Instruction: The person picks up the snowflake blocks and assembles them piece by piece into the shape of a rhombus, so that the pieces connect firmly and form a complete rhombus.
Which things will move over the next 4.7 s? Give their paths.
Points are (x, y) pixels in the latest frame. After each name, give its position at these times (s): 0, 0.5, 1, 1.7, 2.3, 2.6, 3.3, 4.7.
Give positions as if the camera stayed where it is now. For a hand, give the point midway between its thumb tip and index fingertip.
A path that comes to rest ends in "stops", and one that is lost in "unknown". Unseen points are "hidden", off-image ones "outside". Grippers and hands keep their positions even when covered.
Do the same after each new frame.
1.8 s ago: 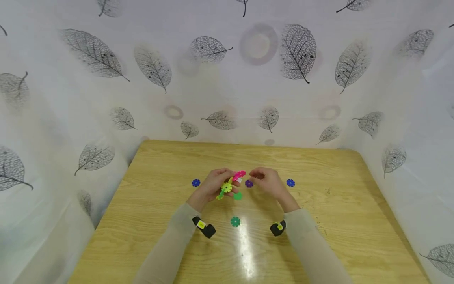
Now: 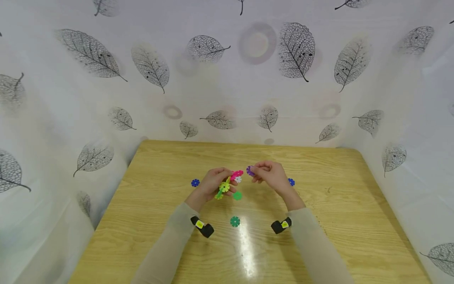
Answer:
purple snowflake block: (250, 170) (247, 171) (246, 172) (245, 173) (245, 173) (242, 173) (238, 173) (237, 173)
right hand: (251, 170) (249, 169) (247, 170) (246, 170) (245, 169) (243, 171) (243, 174) (238, 197)

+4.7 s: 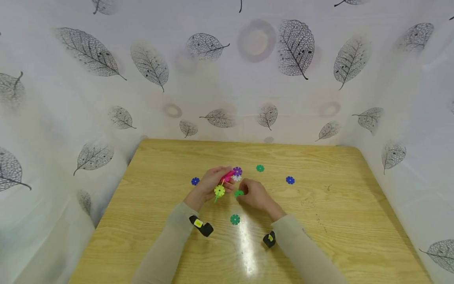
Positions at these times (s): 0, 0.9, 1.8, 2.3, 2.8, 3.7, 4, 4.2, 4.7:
light green snowflake block: (238, 193) (247, 170) (246, 169) (246, 170) (245, 170) (243, 171) (240, 173) stops
right hand: (238, 195) (247, 170) (247, 169) (247, 169) (245, 169) (244, 173) (241, 173) (241, 174) (257, 168)

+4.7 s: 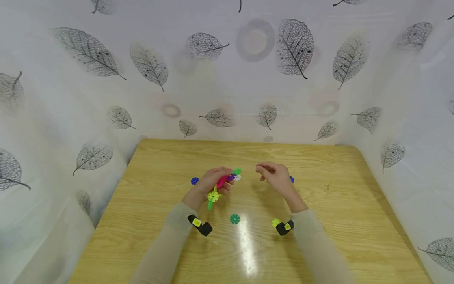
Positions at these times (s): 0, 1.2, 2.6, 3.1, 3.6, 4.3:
blue snowflake block: (292, 179) (292, 179) (289, 178) (290, 179) (283, 176) (259, 170)
right hand: (257, 168) (290, 176) (289, 179) (289, 180) (284, 174) (258, 169)

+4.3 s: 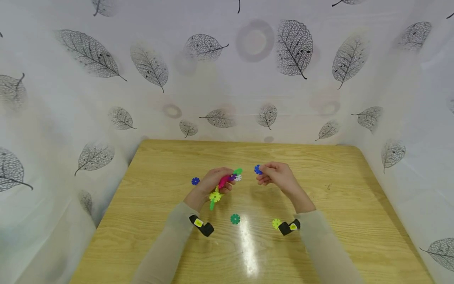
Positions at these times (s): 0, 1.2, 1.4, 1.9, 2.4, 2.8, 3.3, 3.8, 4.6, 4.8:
multicolored snowflake block assembly: (223, 184) (224, 185) (224, 185) (224, 185) (223, 187) (223, 189) (221, 193) (218, 191) stops
purple snowflake block: (232, 177) (234, 179) (234, 179) (233, 179) (233, 181) (232, 182) (231, 185) (224, 180) stops
light green snowflake block: (238, 171) (240, 173) (239, 174) (239, 174) (238, 175) (237, 176) (235, 178) (227, 173) stops
blue snowflake block: (258, 170) (247, 171) (246, 172) (245, 172) (244, 173) (243, 173) (240, 174) (229, 169) stops
left hand: (235, 174) (236, 175) (236, 175) (235, 175) (235, 176) (236, 176) (237, 175) (227, 170) stops
right hand: (258, 169) (247, 169) (247, 170) (245, 171) (244, 171) (244, 171) (241, 172) (241, 172) (237, 178) (237, 178)

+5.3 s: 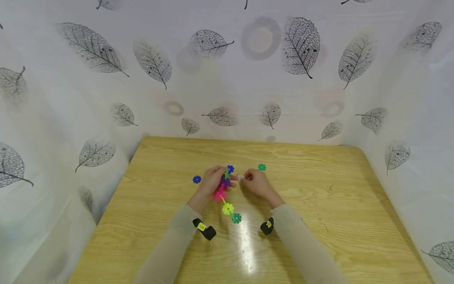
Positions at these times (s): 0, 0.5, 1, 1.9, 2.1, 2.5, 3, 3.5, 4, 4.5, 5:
multicolored snowflake block assembly: (221, 194) (219, 194) (222, 194) (230, 195) (229, 195) (229, 195) (228, 196) (226, 195) stops
right hand: (242, 180) (239, 175) (236, 179) (238, 178) (238, 180) (239, 179) (238, 180) (238, 180) (237, 180) (235, 180) (237, 172)

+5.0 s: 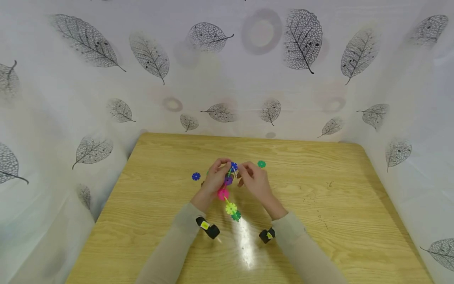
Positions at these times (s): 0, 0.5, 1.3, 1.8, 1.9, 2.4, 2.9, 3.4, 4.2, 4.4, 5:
dark green snowflake block: (236, 215) (236, 215) (236, 215) (236, 215) (236, 215) (236, 215) (236, 215) (236, 215) (236, 212) (237, 212) (238, 197)
left hand: (231, 162) (237, 165) (240, 167) (238, 166) (238, 166) (236, 166) (229, 166) stops
right hand: (237, 169) (241, 167) (242, 170) (242, 179) (243, 180) (240, 179) (240, 189) (237, 212) (239, 213) (239, 213) (240, 203)

